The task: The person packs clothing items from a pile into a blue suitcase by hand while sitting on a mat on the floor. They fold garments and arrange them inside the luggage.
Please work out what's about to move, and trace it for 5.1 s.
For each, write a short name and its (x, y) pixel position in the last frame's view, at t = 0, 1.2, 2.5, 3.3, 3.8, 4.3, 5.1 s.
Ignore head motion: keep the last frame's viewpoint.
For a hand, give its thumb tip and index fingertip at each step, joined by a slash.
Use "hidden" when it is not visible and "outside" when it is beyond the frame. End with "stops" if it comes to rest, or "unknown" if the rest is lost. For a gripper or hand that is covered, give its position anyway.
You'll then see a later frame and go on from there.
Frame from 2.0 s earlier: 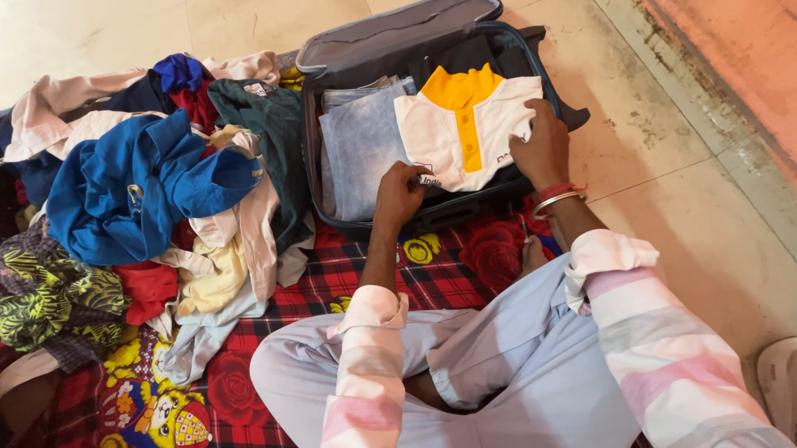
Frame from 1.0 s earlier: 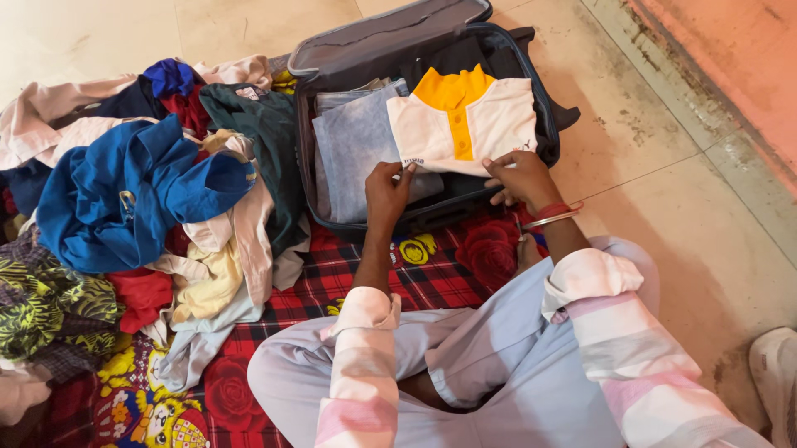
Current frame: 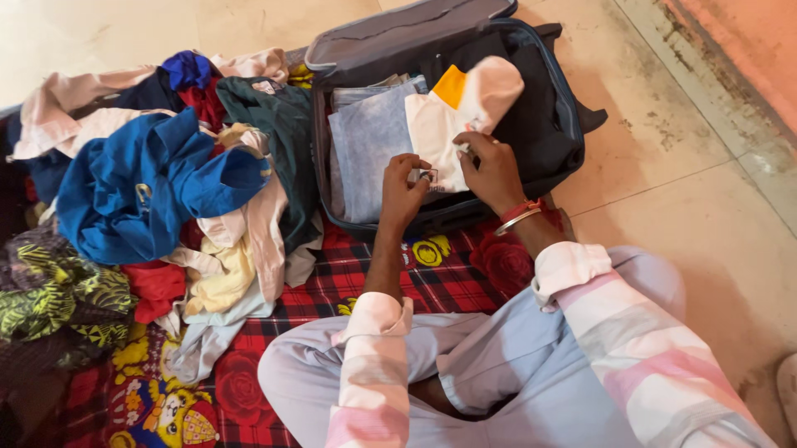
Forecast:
white polo shirt with yellow collar: (458, 118) (475, 136) (478, 138) (436, 126) (486, 135) (429, 139) (492, 121)
left hand: (425, 179)/(427, 166) (447, 195)/(438, 175) (442, 179)/(434, 171) (460, 144)/(446, 132) (456, 150)/(451, 130) (386, 137)/(403, 126) (495, 135)/(465, 90)
right hand: (458, 154)/(454, 142) (544, 129)/(534, 130) (526, 131)/(520, 118) (500, 123)/(482, 125) (527, 105)/(505, 99) (436, 166)/(426, 133) (505, 113)/(486, 99)

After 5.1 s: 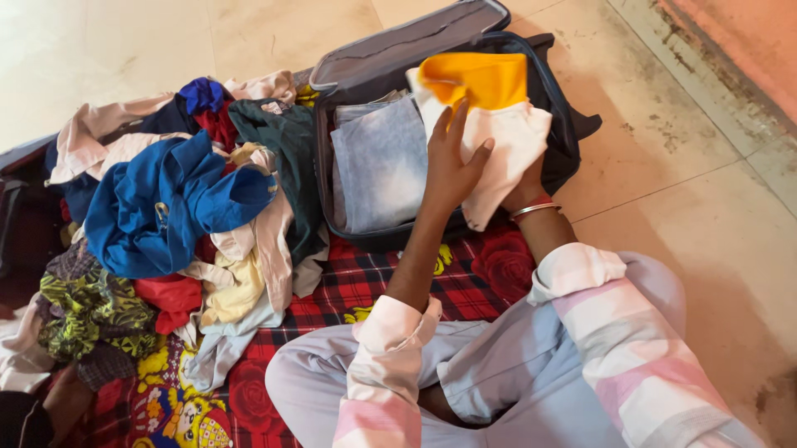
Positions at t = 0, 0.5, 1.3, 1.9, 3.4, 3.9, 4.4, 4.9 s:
white polo shirt with yellow collar: (486, 131) (467, 150) (426, 145) (428, 161) (428, 160) (430, 166) (401, 149) (430, 151)
left hand: (488, 144)/(456, 103) (384, 152)/(409, 163) (374, 166)/(375, 150) (377, 187)/(369, 172) (392, 193)/(389, 184) (391, 158)/(371, 141) (356, 147)/(340, 136) (409, 207)/(419, 186)
right hand: (498, 122)/(480, 110) (498, 123)/(471, 125) (473, 132)/(471, 117) (469, 156)/(474, 125) (463, 161)/(491, 118) (467, 168)/(478, 140) (467, 163)/(485, 119) (463, 170)/(456, 162)

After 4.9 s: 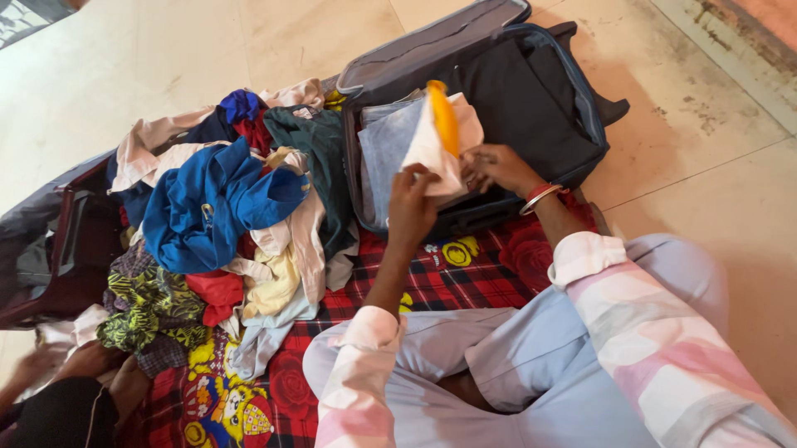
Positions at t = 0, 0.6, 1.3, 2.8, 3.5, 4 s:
white polo shirt with yellow collar: (441, 143) (452, 144) (451, 155) (475, 142) (474, 143) (463, 154)
left hand: (422, 199)/(431, 178) (437, 183)/(433, 156) (375, 189)/(362, 170) (396, 196)/(387, 202) (383, 199)/(380, 200) (371, 197)/(369, 196)
right hand: (476, 161)/(468, 153) (459, 164)/(455, 151) (534, 122)/(536, 115) (443, 174)/(440, 172) (436, 195)/(422, 175) (453, 159)/(455, 141)

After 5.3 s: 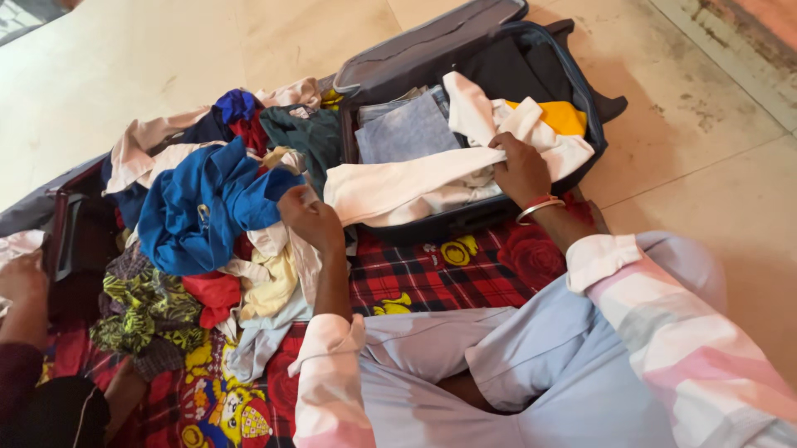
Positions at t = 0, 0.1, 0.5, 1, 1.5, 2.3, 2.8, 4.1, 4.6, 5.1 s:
white polo shirt with yellow collar: (467, 162) (464, 160) (468, 161) (467, 155) (472, 184) (459, 203) (469, 196) (462, 207) (454, 192) (462, 209)
left hand: (312, 203)/(302, 189) (352, 192)/(343, 177) (403, 194)/(404, 187) (367, 191)/(365, 171) (360, 185)/(366, 177) (376, 184)/(371, 179) (420, 196)/(421, 161) (398, 215)/(403, 188) (369, 181)/(353, 149) (383, 262)/(397, 235)
right hand: (498, 163)/(494, 145) (498, 163)/(494, 147) (496, 163)/(486, 156) (488, 186)/(486, 176) (468, 254)/(470, 239) (488, 303)/(470, 287) (472, 292)/(471, 279) (520, 304)/(504, 283) (517, 198)/(523, 150) (509, 224)/(505, 209)

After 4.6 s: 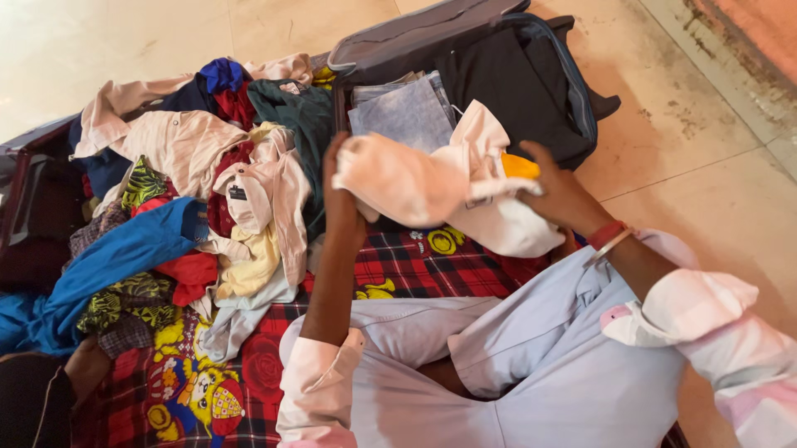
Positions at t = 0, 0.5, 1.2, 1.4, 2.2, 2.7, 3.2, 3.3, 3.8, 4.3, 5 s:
white polo shirt with yellow collar: (455, 184) (460, 203) (474, 204) (463, 203) (490, 196) (497, 204) (496, 248) (493, 237) (491, 275) (287, 161) (175, 141)
bright blue shirt: (112, 261) (112, 261) (112, 261) (112, 261) (112, 261) (112, 261) (112, 261) (112, 261) (112, 261) (112, 261) (270, 245)
left hand: (369, 169)/(354, 135) (377, 253)/(393, 226) (458, 209)/(452, 197) (423, 173)/(418, 169) (448, 208)/(459, 194) (493, 248)/(503, 208) (466, 271)/(461, 257) (464, 259)/(470, 245) (472, 291)/(467, 243) (250, 155)/(240, 135) (334, 251)/(332, 223)
right hand: (517, 194)/(526, 145) (507, 219)/(504, 205) (492, 216)/(509, 213) (523, 181)/(536, 180) (519, 207)/(514, 164) (522, 189)/(513, 188) (517, 245)/(530, 238) (528, 249)/(534, 227) (513, 274)/(490, 263) (500, 257)/(494, 255) (496, 256)/(489, 253)

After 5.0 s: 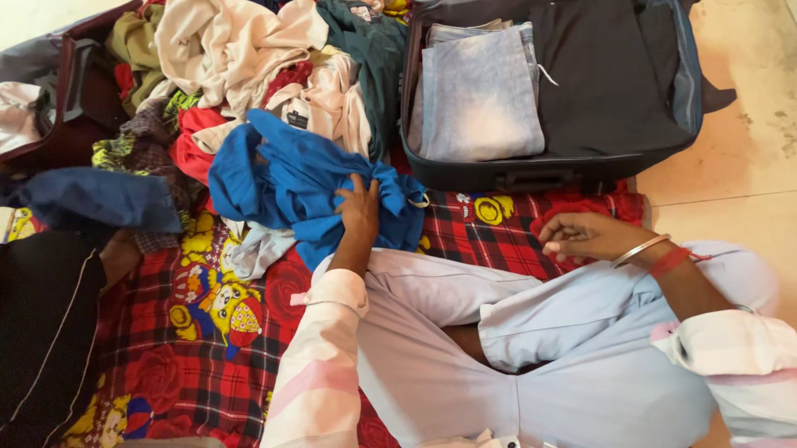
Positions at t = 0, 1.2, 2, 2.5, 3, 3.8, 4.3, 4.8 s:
bright blue shirt: (314, 187) (360, 209) (124, 125) stops
left hand: (369, 204)/(372, 174) (388, 216)/(390, 198) (295, 163)/(296, 143) (491, 150)/(494, 147) (465, 147)/(445, 119) (469, 149)/(447, 120) (469, 151)/(447, 120) (465, 149)/(427, 121)
right hand: (552, 247)/(542, 242) (548, 252)/(538, 245) (543, 247)/(534, 243) (553, 213)/(549, 207) (555, 159)/(558, 151) (538, 151)/(538, 153) (535, 154)/(538, 148) (524, 163)/(537, 151)

